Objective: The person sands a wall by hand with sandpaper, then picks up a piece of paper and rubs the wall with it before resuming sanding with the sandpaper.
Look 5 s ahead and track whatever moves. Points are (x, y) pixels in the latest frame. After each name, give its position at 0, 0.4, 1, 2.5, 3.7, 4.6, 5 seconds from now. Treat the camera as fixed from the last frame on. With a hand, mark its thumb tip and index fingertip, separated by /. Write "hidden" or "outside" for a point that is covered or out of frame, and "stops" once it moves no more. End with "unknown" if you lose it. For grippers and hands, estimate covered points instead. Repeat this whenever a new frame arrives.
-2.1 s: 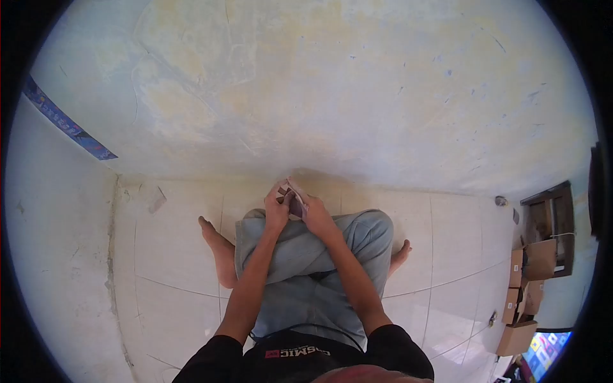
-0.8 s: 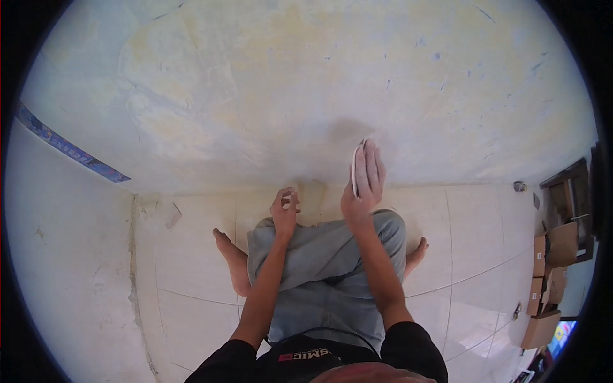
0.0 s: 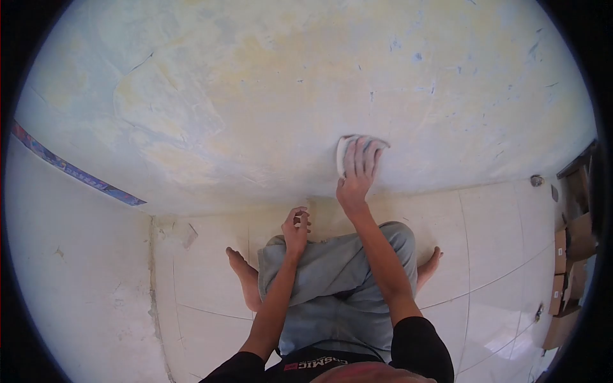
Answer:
folded maroon sandpaper with white backing: (360, 155) (345, 164) (363, 160) (379, 158) (369, 157) (360, 161) (353, 162)
right hand: (344, 167)/(351, 139) (337, 177)/(335, 148) (345, 173)/(355, 144) (362, 170)/(376, 142) (355, 172)/(363, 143) (352, 174)/(356, 147) (351, 180)/(348, 151)

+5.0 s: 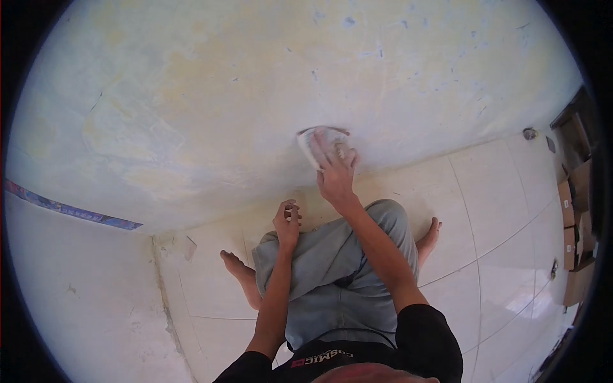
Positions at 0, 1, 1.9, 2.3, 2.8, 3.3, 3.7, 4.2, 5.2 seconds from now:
folded maroon sandpaper with white backing: (322, 146) (325, 138) (329, 141) (335, 145) (362, 131) (361, 130) (342, 141) (346, 132) (330, 136)
right hand: (325, 164)/(313, 135) (320, 156)/(314, 126) (323, 159)/(315, 129) (327, 159)/(323, 130) (347, 142)/(356, 116) (346, 139)/(358, 114) (327, 153)/(335, 126) (331, 145)/(340, 117) (321, 154)/(321, 123)

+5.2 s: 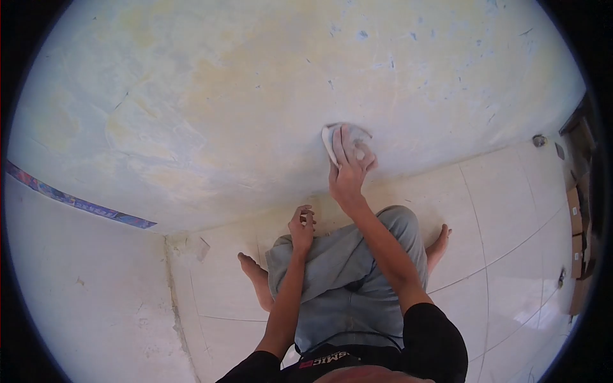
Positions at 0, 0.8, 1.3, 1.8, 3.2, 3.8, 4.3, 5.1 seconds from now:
folded maroon sandpaper with white backing: (345, 143) (338, 148) (343, 145) (338, 155) (339, 149) stops
right hand: (336, 160)/(337, 130) (332, 167)/(328, 137) (334, 160)/(333, 132) (328, 168)/(329, 143) (330, 164)/(329, 136) stops

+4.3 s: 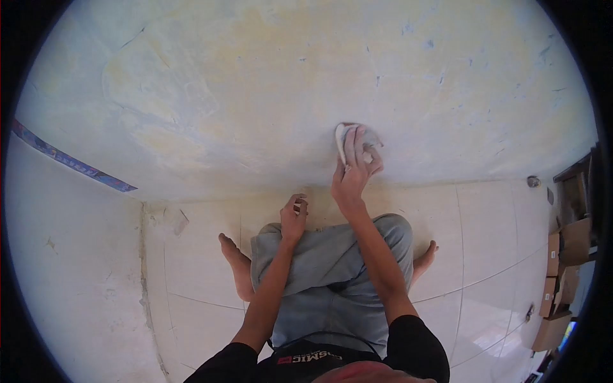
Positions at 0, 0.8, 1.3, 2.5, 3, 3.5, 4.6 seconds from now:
folded maroon sandpaper with white backing: (356, 144) (358, 147) (350, 156) (357, 139) (352, 150) (353, 155) (361, 137)
right hand: (342, 155)/(350, 128) (342, 157)/(353, 131) (336, 166)/(343, 141) (343, 152)/(352, 124) (336, 161)/(345, 136) (337, 162)/(344, 139) (343, 149)/(355, 123)

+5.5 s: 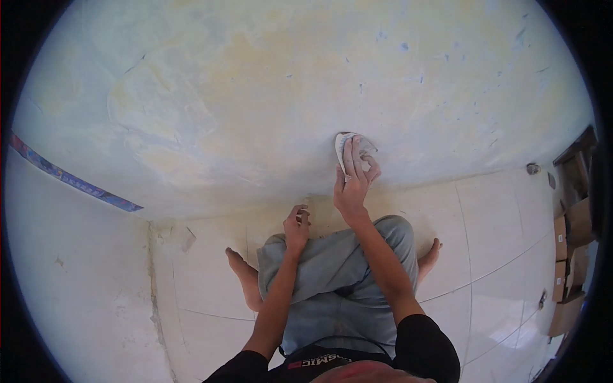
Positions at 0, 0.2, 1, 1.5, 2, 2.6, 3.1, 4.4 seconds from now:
folded maroon sandpaper with white backing: (354, 151) (354, 153) (347, 158) (356, 147) (344, 162) (348, 155) (358, 147) (351, 150)

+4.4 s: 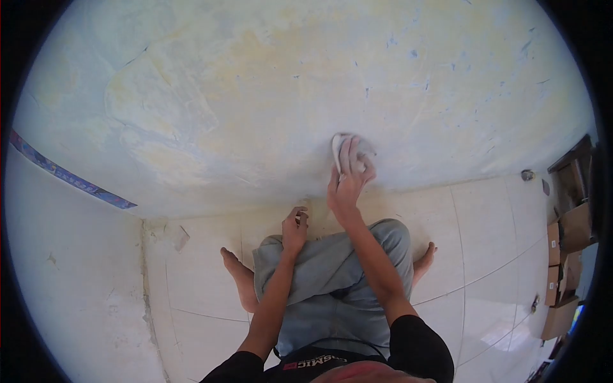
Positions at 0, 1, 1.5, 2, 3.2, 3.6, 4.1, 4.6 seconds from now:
folded maroon sandpaper with white backing: (351, 153) (352, 159) (356, 152) (350, 159) (361, 146) (380, 158) (404, 154) (401, 157)
right hand: (336, 165)/(344, 138) (338, 171)/(345, 146) (338, 168)/(346, 144) (338, 170)/(344, 146) (338, 165)/(347, 141) (364, 163)/(380, 144) (373, 159)/(393, 145) (379, 159)/(396, 148)

